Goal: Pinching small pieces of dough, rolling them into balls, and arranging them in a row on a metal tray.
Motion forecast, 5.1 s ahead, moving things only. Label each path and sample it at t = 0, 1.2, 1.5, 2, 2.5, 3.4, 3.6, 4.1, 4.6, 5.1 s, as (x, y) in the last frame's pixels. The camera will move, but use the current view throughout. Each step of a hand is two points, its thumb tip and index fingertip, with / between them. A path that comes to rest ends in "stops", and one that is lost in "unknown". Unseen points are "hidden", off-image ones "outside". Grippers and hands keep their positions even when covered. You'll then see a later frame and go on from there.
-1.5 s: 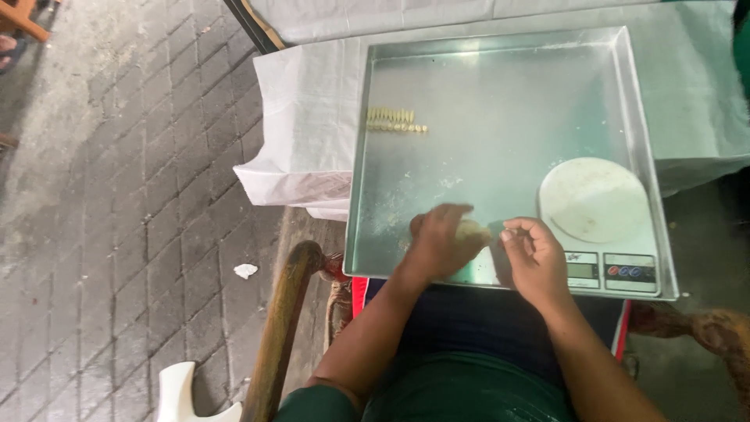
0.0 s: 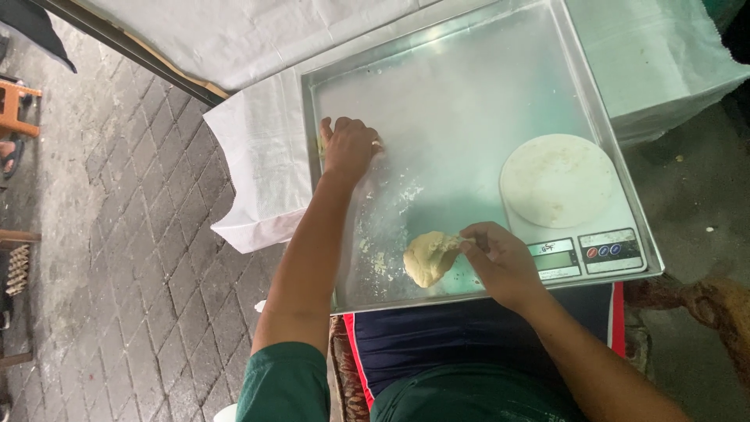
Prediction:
large lump of pale dough: (429, 257) (437, 269) (441, 252) (439, 252) (437, 251) (417, 262) (418, 263) (419, 268) (421, 273) (319, 338)
small dough piece: hidden hidden (462, 240) (456, 246) (467, 250) (474, 235) (476, 232) (471, 235) (466, 238) (435, 271)
left hand: (374, 149)/(372, 144) (430, 200)/(433, 186) (437, 236)/(449, 227) (452, 251)/(449, 247) (441, 253)/(437, 254) (429, 248)/(423, 232) (439, 233)/(435, 217) (452, 246)/(451, 242) (433, 248)/(439, 223) (372, 292)/(446, 239)
right hand: (464, 242)/(461, 236) (465, 239)/(464, 225) (465, 245)/(463, 235) (459, 250)/(457, 241) (465, 249)/(469, 243) (470, 237)/(461, 239) (478, 237)/(468, 227) (467, 243)/(460, 238) (467, 246)/(462, 224) (424, 294)/(430, 294)

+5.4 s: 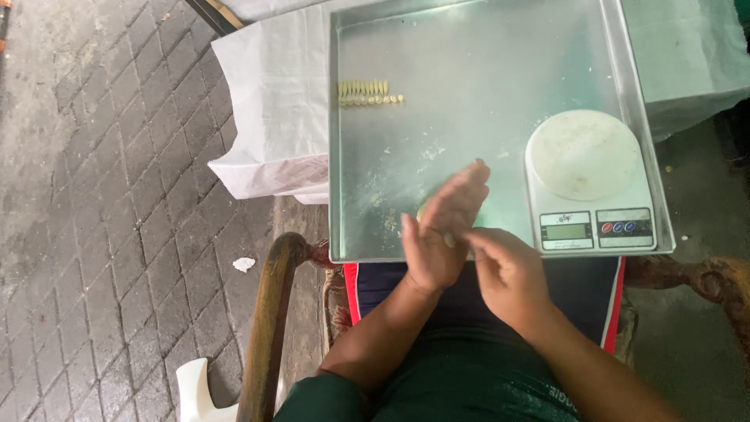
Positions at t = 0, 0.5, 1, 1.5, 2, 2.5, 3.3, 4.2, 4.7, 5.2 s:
small dough piece: (449, 239) hidden hidden hidden (459, 226) (461, 227) (492, 216) stops
left hand: (407, 221)/(473, 174) (454, 238)/(467, 156) (425, 219)/(440, 137) (448, 246)/(464, 159) (388, 192)/(464, 154) (386, 205)/(455, 154) (482, 220)/(486, 221) (482, 218)/(479, 216) (486, 221)/(485, 215) (484, 225)/(484, 220)
right hand: (477, 242)/(464, 233) (519, 219)/(516, 137) (456, 298)/(469, 193) (431, 264)/(413, 200) (571, 172)/(519, 124) (468, 241)/(471, 229) (491, 224)/(500, 221) (493, 232)/(500, 228) (498, 229)/(496, 223) (503, 227)/(496, 225)

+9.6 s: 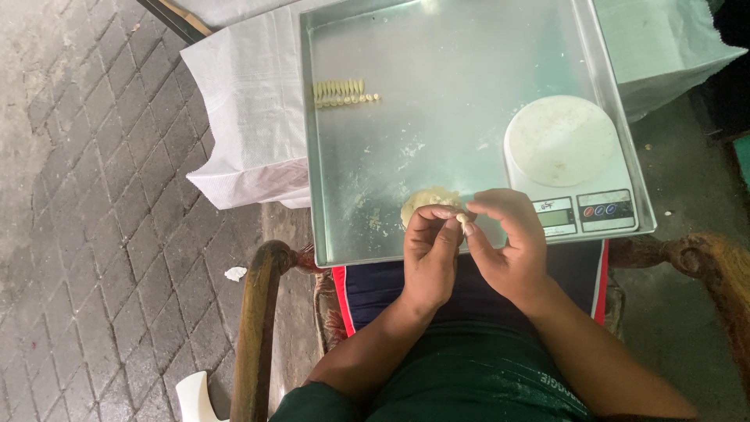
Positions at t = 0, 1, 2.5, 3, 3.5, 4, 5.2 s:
small dough piece: (463, 219) (465, 220) (467, 227) (466, 223) (459, 215) (451, 200) (413, 191)
left hand: (455, 220)/(450, 217) (463, 227)/(452, 220) (466, 232)/(452, 231) (464, 229)/(457, 225) (439, 214)/(454, 216) (423, 205)/(428, 202) (402, 192)/(402, 189)
right hand: (467, 220)/(467, 207) (474, 222)/(469, 213) (469, 231)/(461, 222) (477, 228)/(468, 217) (459, 219)/(460, 210) (452, 201)/(448, 193) (422, 197)/(419, 188)

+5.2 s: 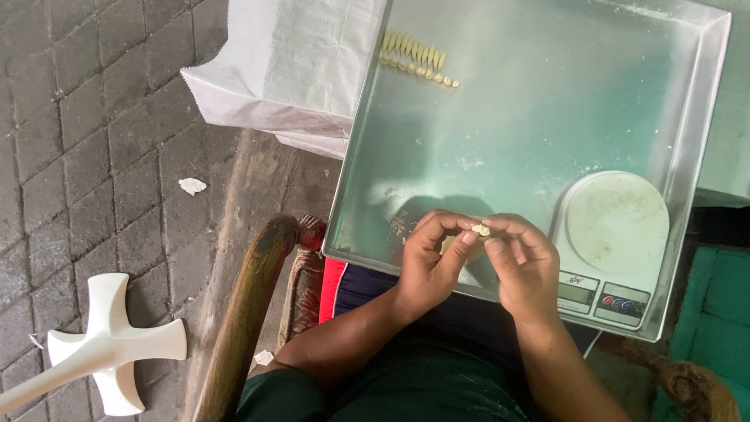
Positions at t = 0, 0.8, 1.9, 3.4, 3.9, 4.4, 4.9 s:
small dough piece: (482, 230) (468, 86) (463, 87) (463, 85) (455, 81) (462, 87) (463, 85)
left hand: (474, 230)/(474, 225) (457, 212)/(463, 208) (464, 215)/(469, 213) stops
right hand: (485, 238)/(483, 224) (472, 89)/(473, 84) (463, 94)/(468, 82) (460, 90)/(464, 80) (454, 86)/(456, 78) (455, 92)/(458, 76) (462, 92)/(465, 83)

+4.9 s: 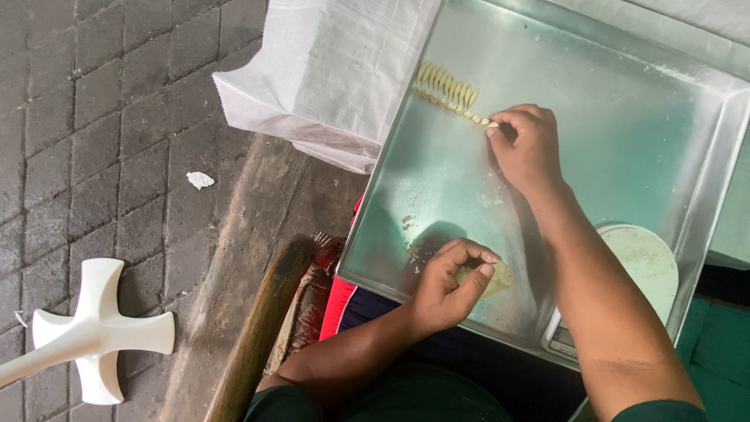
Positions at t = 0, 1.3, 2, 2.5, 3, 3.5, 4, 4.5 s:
large lump of pale dough: (493, 277) (493, 277) (493, 277) (497, 281) (501, 285) (502, 284) (504, 283) (516, 306)
small dough piece: hidden hidden hidden hidden hidden (579, 310) (642, 301) (544, 302)
left hand: (490, 264)/(494, 261) (490, 264)/(493, 261) (493, 268)/(495, 265) (495, 302)/(514, 260) (500, 289)/(504, 272) (503, 294)/(514, 270) (501, 299)/(513, 269) (534, 315)/(534, 297)
right hand: (492, 131)/(495, 122) (475, 122)/(478, 114) (517, 205)/(521, 202) (501, 285)/(499, 280) (520, 300)/(516, 286) (579, 320)/(589, 302) (647, 310)/(655, 298) (546, 308)/(549, 297)

